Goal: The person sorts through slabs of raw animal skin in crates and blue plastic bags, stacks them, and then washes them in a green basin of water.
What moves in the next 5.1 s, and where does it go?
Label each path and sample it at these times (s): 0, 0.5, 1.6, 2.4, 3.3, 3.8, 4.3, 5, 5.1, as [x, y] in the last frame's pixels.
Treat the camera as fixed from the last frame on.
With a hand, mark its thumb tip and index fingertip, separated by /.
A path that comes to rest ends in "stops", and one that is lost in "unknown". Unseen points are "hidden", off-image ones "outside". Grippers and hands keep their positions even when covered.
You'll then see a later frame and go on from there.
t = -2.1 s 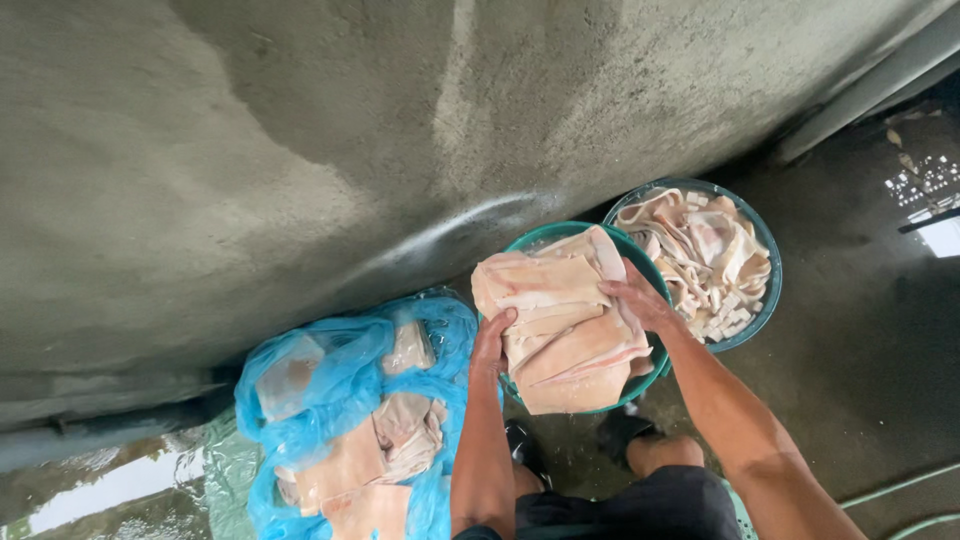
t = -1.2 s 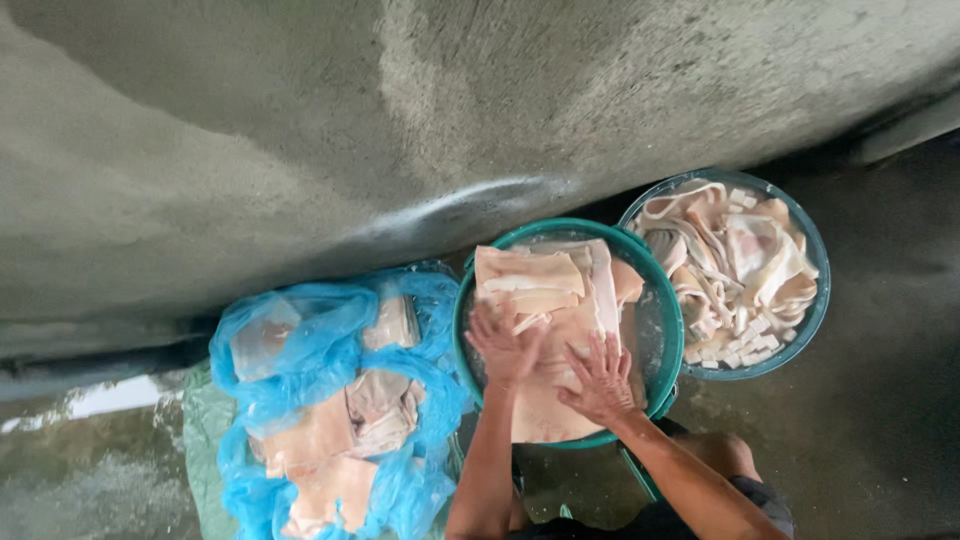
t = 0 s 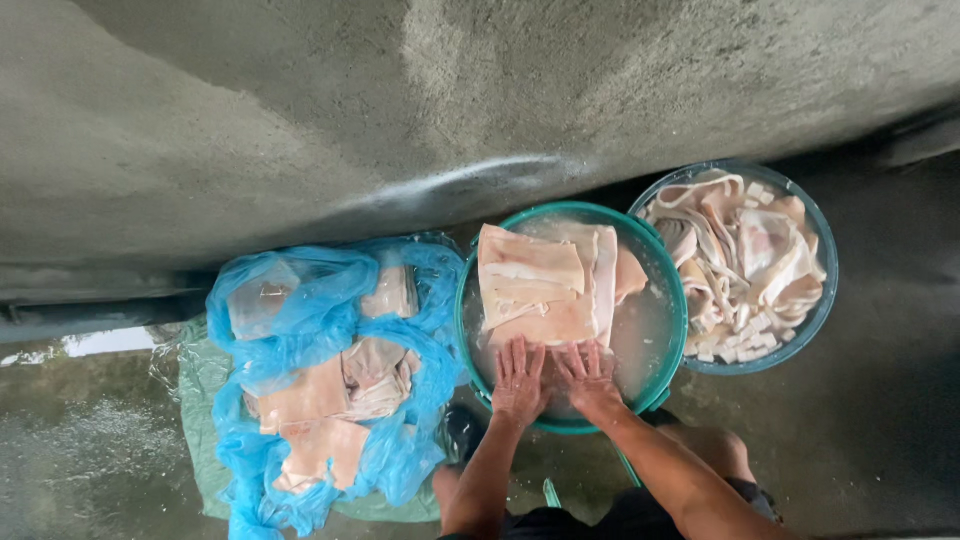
stack of raw skin slabs: [550, 303] [548, 298] [554, 289] [558, 270] [553, 274] [556, 281] [558, 263] [551, 256] [549, 257]
small skin slab with red stamp and brown edge: [531, 260] [526, 257] [545, 244] [545, 244] [524, 216] [540, 242] [524, 217] stops
left hand: [553, 390]/[540, 344] [543, 378]/[546, 352] [571, 369]/[556, 330] [542, 313]/[513, 291] [560, 319]/[525, 294] [552, 321]/[529, 305] [546, 304]/[507, 288] [554, 304]/[545, 290] [553, 303]/[546, 294]
right hand: [573, 387]/[559, 356] [571, 390]/[562, 362] [551, 411]/[565, 409] [597, 334]/[594, 317] [549, 236]/[548, 207] [583, 267]/[593, 260] [566, 326]/[578, 298] [585, 313]/[577, 289] [590, 317]/[584, 288]

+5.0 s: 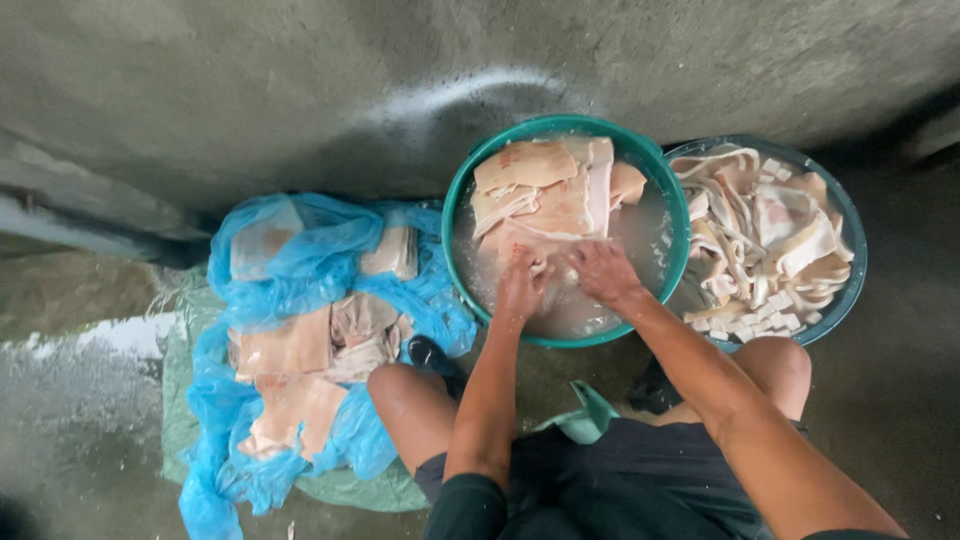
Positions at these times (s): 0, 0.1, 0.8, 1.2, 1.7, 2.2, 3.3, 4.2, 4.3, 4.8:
small skin slab with red stamp and brown edge: [525, 165] [525, 165] [525, 165] [525, 165] [525, 165] [525, 165] [515, 174] [523, 235] [522, 241] [522, 252]
left hand: [545, 267]/[536, 251] [544, 267]/[538, 258] [507, 257]/[506, 267] [508, 255]/[500, 248] [519, 256]/[514, 242] [520, 270]/[512, 264] [558, 286]/[542, 280] [533, 269]/[490, 255] [530, 266]/[491, 254] [521, 274]/[503, 269]
right hand: [579, 281]/[572, 254] [583, 282]/[578, 249] [540, 300]/[530, 283] [553, 295]/[550, 260] [543, 275]/[543, 262] [537, 292]/[528, 265] [535, 191]/[534, 170] [548, 281]/[550, 239] [544, 292]/[548, 250] [538, 315]/[532, 301]

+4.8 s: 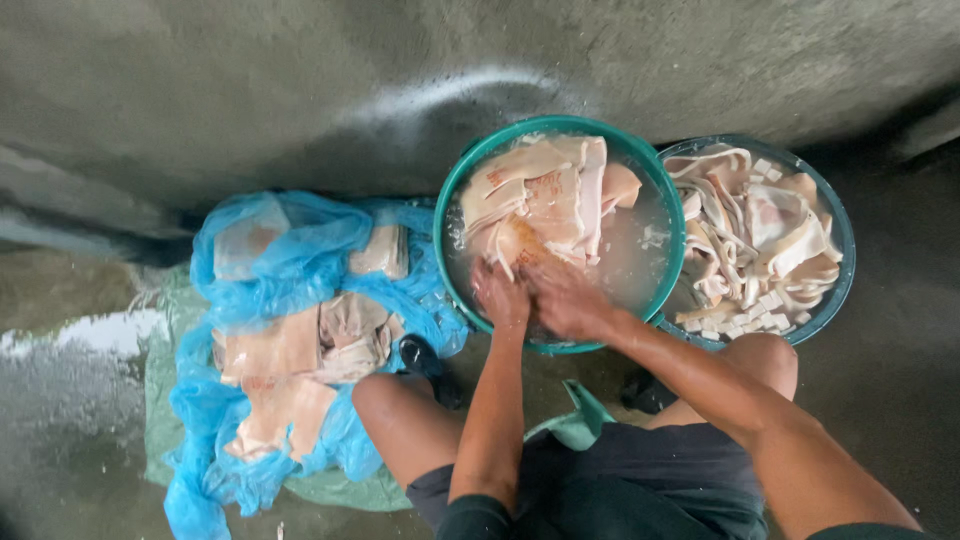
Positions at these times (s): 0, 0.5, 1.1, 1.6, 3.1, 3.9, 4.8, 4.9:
stack of raw skin slabs: [543, 198] [543, 198] [533, 204] [542, 204] [566, 196] stops
large jagged skin slab with red stamp: hidden hidden hidden hidden [531, 232] [538, 249] [535, 262] [536, 258]
small skin slab with red stamp and brown edge: [518, 247] [506, 251] [542, 278] [553, 274] hidden hidden hidden hidden
left hand: [516, 270]/[498, 265] [503, 259]/[492, 264] [547, 287]/[540, 293] [559, 286]/[535, 266] [520, 260]/[484, 252] [518, 288]/[517, 290] [507, 281]/[495, 272] [511, 279]/[495, 265]
right hand: [535, 311]/[529, 297] [521, 301]/[501, 284] [541, 214]/[561, 203] [546, 185]/[549, 170] [551, 297]/[552, 252] [529, 300]/[512, 267] [530, 252]/[525, 218] [524, 225]/[533, 190]

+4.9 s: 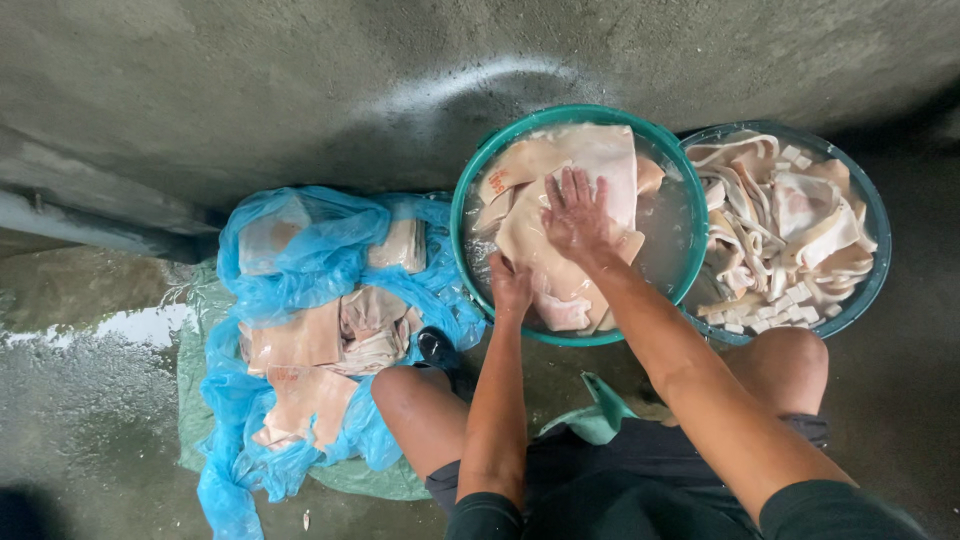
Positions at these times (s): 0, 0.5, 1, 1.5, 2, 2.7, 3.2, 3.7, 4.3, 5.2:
large jagged skin slab with red stamp: [552, 243] [554, 230] [613, 104] [552, 214] [560, 230] [570, 244] [562, 244] [558, 249] [554, 251] [556, 265]
left hand: [526, 264]/[511, 250] [535, 256]/[509, 248] [576, 149]/[575, 124] [581, 301]/[580, 275] [565, 307]/[542, 270] [563, 244]/[510, 197] [541, 252]/[512, 238] [519, 290]/[510, 265] [526, 282]/[521, 272] [516, 288]/[504, 261]
right hand: [540, 209]/[549, 173] [595, 237]/[632, 208] [655, 128]/[663, 112] [592, 261]/[610, 221] [538, 257]/[532, 218] [567, 318]/[556, 289] [580, 323]/[557, 292] [518, 274]/[508, 241] [563, 263]/[574, 226] [552, 274]/[546, 233]

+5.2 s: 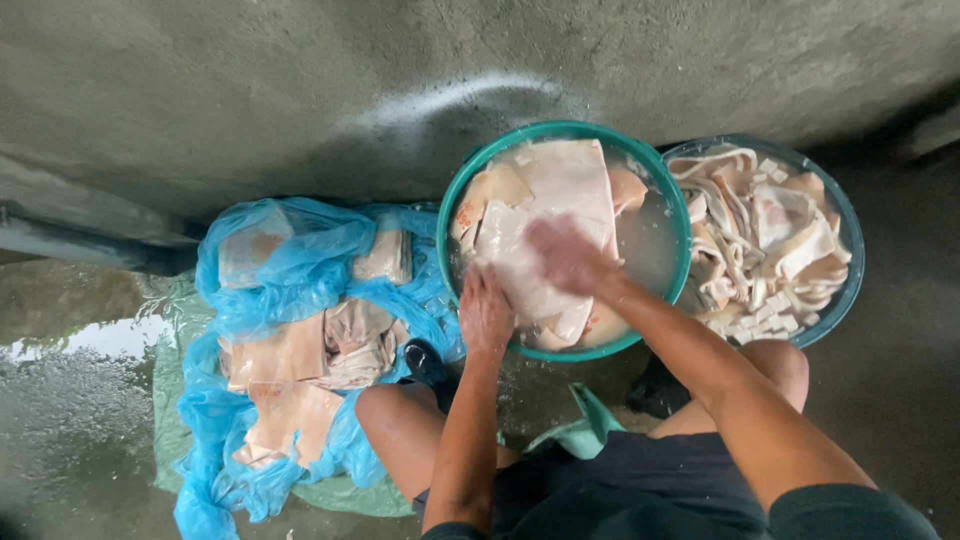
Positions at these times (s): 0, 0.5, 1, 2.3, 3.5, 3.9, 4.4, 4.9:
large jagged skin slab with red stamp: [537, 262] [536, 260] [532, 220] [530, 251] [528, 247] [535, 243] [501, 211] [463, 252]
small skin slab with red stamp and brown edge: [593, 313] [593, 313] [593, 313] [593, 313] [593, 313] [593, 313] [593, 313] [583, 296]
left hand: [499, 287]/[486, 261] [524, 261]/[469, 247] [509, 231]/[472, 195] [522, 283]/[512, 287] [519, 294]/[490, 267] [529, 295]/[496, 261] [451, 224]/[443, 203] [423, 288]/[409, 270]
right hand: [534, 272]/[527, 231] [528, 268]/[563, 210] [591, 233]/[579, 213] [556, 272]/[545, 232] [540, 259]/[541, 220] [561, 262]/[598, 218] [542, 223]/[549, 181] [581, 281]/[600, 245]

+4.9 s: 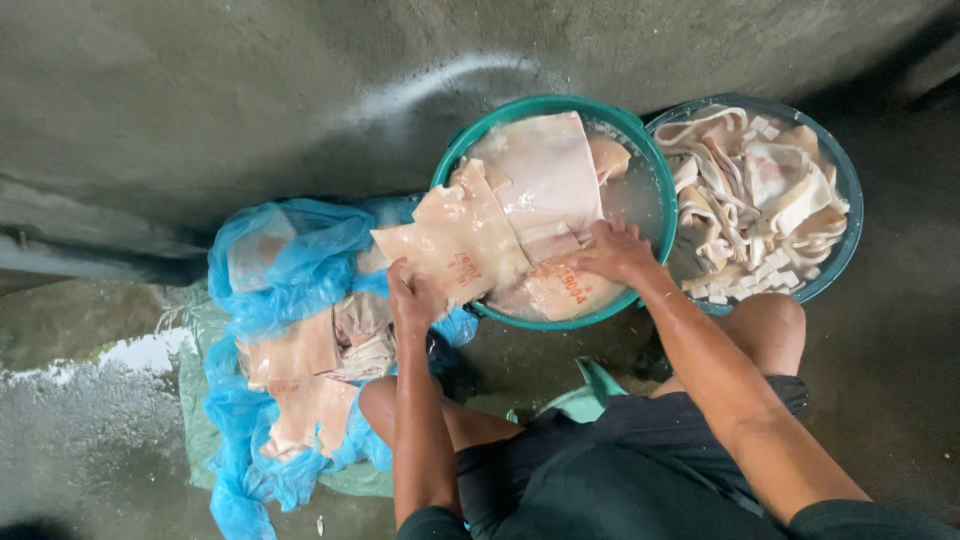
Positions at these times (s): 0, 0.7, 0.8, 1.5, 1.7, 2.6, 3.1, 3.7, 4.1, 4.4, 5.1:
small skin slab with red stamp and brown edge: [573, 285] [575, 249] [561, 227] [558, 259] [555, 259] [549, 250] [564, 252] [554, 255] [550, 258] [555, 250] [524, 217]
left hand: [418, 282]/[404, 265] [529, 262]/[524, 245] [526, 243]/[521, 235] [524, 259]/[526, 254] [536, 265]/[529, 268] [523, 256]/[518, 265] [537, 278]/[533, 293] [520, 262]/[521, 258] [523, 259]/[506, 266] [526, 262]/[520, 251] [506, 206]/[487, 198]
right hand: [573, 271]/[591, 236] [576, 211]/[574, 198] [581, 198]/[580, 189] [560, 248]/[585, 217] [562, 256]/[573, 240] [545, 248]/[555, 208] [563, 227]/[576, 187] [551, 239]/[548, 221] [557, 224]/[577, 190] [555, 218]/[559, 188] [593, 250]/[597, 230]

